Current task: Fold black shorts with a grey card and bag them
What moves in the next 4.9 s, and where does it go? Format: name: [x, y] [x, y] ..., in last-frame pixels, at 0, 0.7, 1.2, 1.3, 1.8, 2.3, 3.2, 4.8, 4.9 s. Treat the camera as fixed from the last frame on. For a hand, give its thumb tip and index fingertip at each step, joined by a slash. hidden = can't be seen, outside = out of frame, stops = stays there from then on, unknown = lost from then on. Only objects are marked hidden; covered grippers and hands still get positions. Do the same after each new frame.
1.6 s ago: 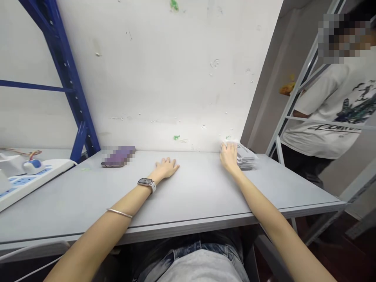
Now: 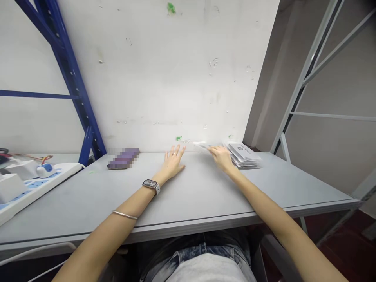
white plastic packaging bag: [207, 147] [183, 160] [175, 160] [174, 160] [191, 159] [194, 158] [193, 158] [164, 160] [161, 161]
black shorts: hidden hidden hidden hidden hidden hidden [193, 163] [208, 167] [208, 168]
left hand: [184, 166]/[185, 148] [179, 165]/[188, 160] [193, 169]/[194, 170] [191, 167]/[192, 169] [183, 162]/[185, 164] [180, 163]/[182, 166] [186, 162]/[188, 165] [156, 165]/[156, 166] [153, 166]/[158, 160]
right hand: [212, 153]/[207, 151] [202, 165]/[201, 167] [193, 166]/[191, 165] [194, 165]/[192, 165] [203, 160]/[202, 163] [216, 160]/[214, 162] [201, 163]/[196, 162] [221, 164]/[214, 167] [218, 159]/[215, 161]

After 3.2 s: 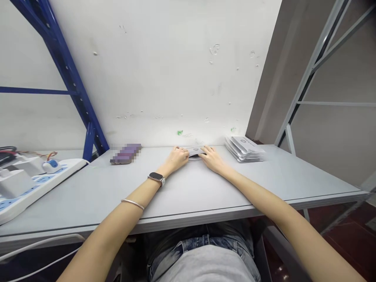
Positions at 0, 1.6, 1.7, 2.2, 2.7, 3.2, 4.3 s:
white plastic packaging bag: [194, 152] [165, 155] [163, 156] [153, 155] [149, 155] stops
black shorts: [194, 157] [209, 161] [209, 161] [209, 161] [217, 155] [206, 158] [196, 159]
left hand: [187, 156]/[190, 159] [158, 160]/[158, 161] [155, 160]/[160, 154] [170, 163]/[169, 160] [169, 159]/[170, 153] [179, 155]/[179, 150] [168, 156]/[169, 158]
right hand: [203, 157]/[198, 156] [223, 157]/[216, 160] [220, 152]/[216, 155] [211, 161]/[221, 159] [212, 143]/[215, 144] [207, 155]/[208, 145] [220, 149]/[217, 149]

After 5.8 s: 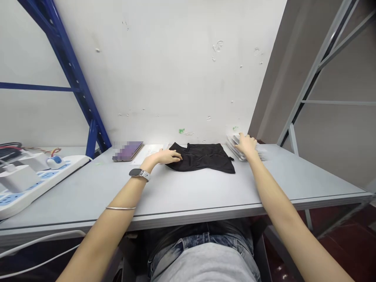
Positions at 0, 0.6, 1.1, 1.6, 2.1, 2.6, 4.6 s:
white plastic packaging bag: [243, 143] [206, 125] [191, 152] [178, 152] [196, 147] [197, 148] [151, 153]
left hand: [179, 159]/[182, 160] [182, 146]/[181, 126] [186, 160]/[187, 154] [197, 156]/[198, 156] [183, 148]/[186, 149] [178, 150]/[180, 151] [149, 151]/[151, 149]
right hand: [238, 144]/[240, 136] [213, 139]/[211, 129] [209, 157]/[208, 158] [198, 155]/[199, 156] [211, 148]/[210, 152] [221, 150]/[220, 153] [222, 141]/[215, 137]

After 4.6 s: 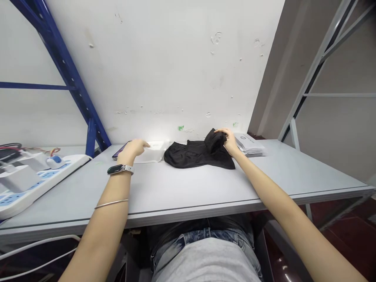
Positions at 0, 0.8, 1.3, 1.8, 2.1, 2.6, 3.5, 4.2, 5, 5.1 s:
white plastic packaging bag: [248, 142] [248, 142] [248, 142] [248, 142] [248, 142] [248, 142] [248, 142] [242, 141] [184, 144] [186, 147]
black shorts: [216, 141] [204, 149] [199, 151] [196, 152] [196, 149] [200, 113] [196, 153] [198, 158] stops
left hand: [148, 149]/[150, 147] [195, 152]/[193, 155] [187, 149]/[193, 145] [180, 143]/[177, 148] [174, 141]/[169, 141] [168, 107]/[166, 105] [189, 163]/[189, 156] [188, 163]/[187, 155] [181, 150]/[173, 130] [180, 149]/[175, 133]
right hand: [222, 137]/[215, 133] [223, 141]/[216, 144] [212, 151]/[207, 144] [215, 148]/[212, 146] [222, 141]/[222, 142] [233, 102]/[233, 101] [203, 161]/[203, 153] [235, 145]/[237, 139] [203, 148]/[197, 144] [201, 156]/[195, 150]

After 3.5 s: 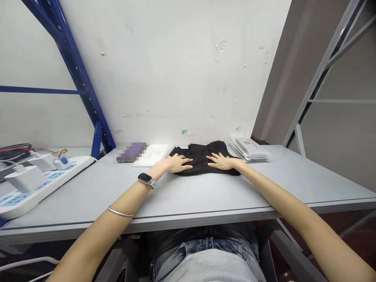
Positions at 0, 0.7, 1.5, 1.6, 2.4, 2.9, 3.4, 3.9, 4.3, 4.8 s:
white plastic packaging bag: [251, 146] [247, 146] [190, 149] [192, 152] [196, 155] [187, 153] [199, 151] stops
left hand: [193, 167]/[192, 160] [191, 167]/[191, 158] [185, 153]/[178, 133] [184, 153]/[179, 136] [189, 150]/[194, 149] [200, 160]/[199, 162] [182, 153]/[182, 157] [178, 157]/[179, 159] [176, 157]/[177, 159] [185, 155]/[184, 159]
right hand: [207, 165]/[206, 157] [239, 150]/[241, 144] [207, 153]/[201, 148] [205, 161]/[199, 154] [205, 158]/[205, 162] [201, 159]/[200, 161] [216, 152]/[216, 156] [219, 154]/[217, 158] [221, 155]/[221, 159] [207, 159]/[204, 161]

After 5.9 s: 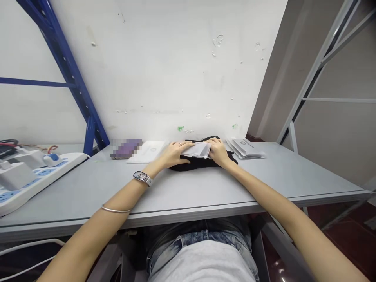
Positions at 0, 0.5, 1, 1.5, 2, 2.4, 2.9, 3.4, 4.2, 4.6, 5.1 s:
white plastic packaging bag: [196, 150] [158, 140] [148, 150] stops
white plastic packaging bag: [246, 147] [246, 147] [246, 147] [246, 147] [246, 147] [246, 147] [246, 147] [246, 147] [213, 147] [192, 146] [194, 147]
black shorts: hidden [213, 146] [213, 149] [206, 150] [204, 149] [197, 137] [197, 150] [198, 151] [202, 157] stops
left hand: [190, 159]/[196, 145] [147, 137]/[158, 133] [142, 157]/[145, 145] [195, 151]/[197, 144] [192, 143]/[192, 140] [164, 127]/[163, 123] [161, 148]/[164, 147] [189, 153]/[191, 147] [190, 160]/[189, 148] [185, 153]/[186, 137] [191, 153]/[194, 148]
right hand: [206, 148]/[201, 146] [217, 141]/[211, 139] [219, 146]/[207, 139] [233, 147]/[221, 148] [220, 149]/[218, 147] [226, 125]/[227, 123] [237, 149]/[235, 147] [203, 153]/[200, 148] unknown

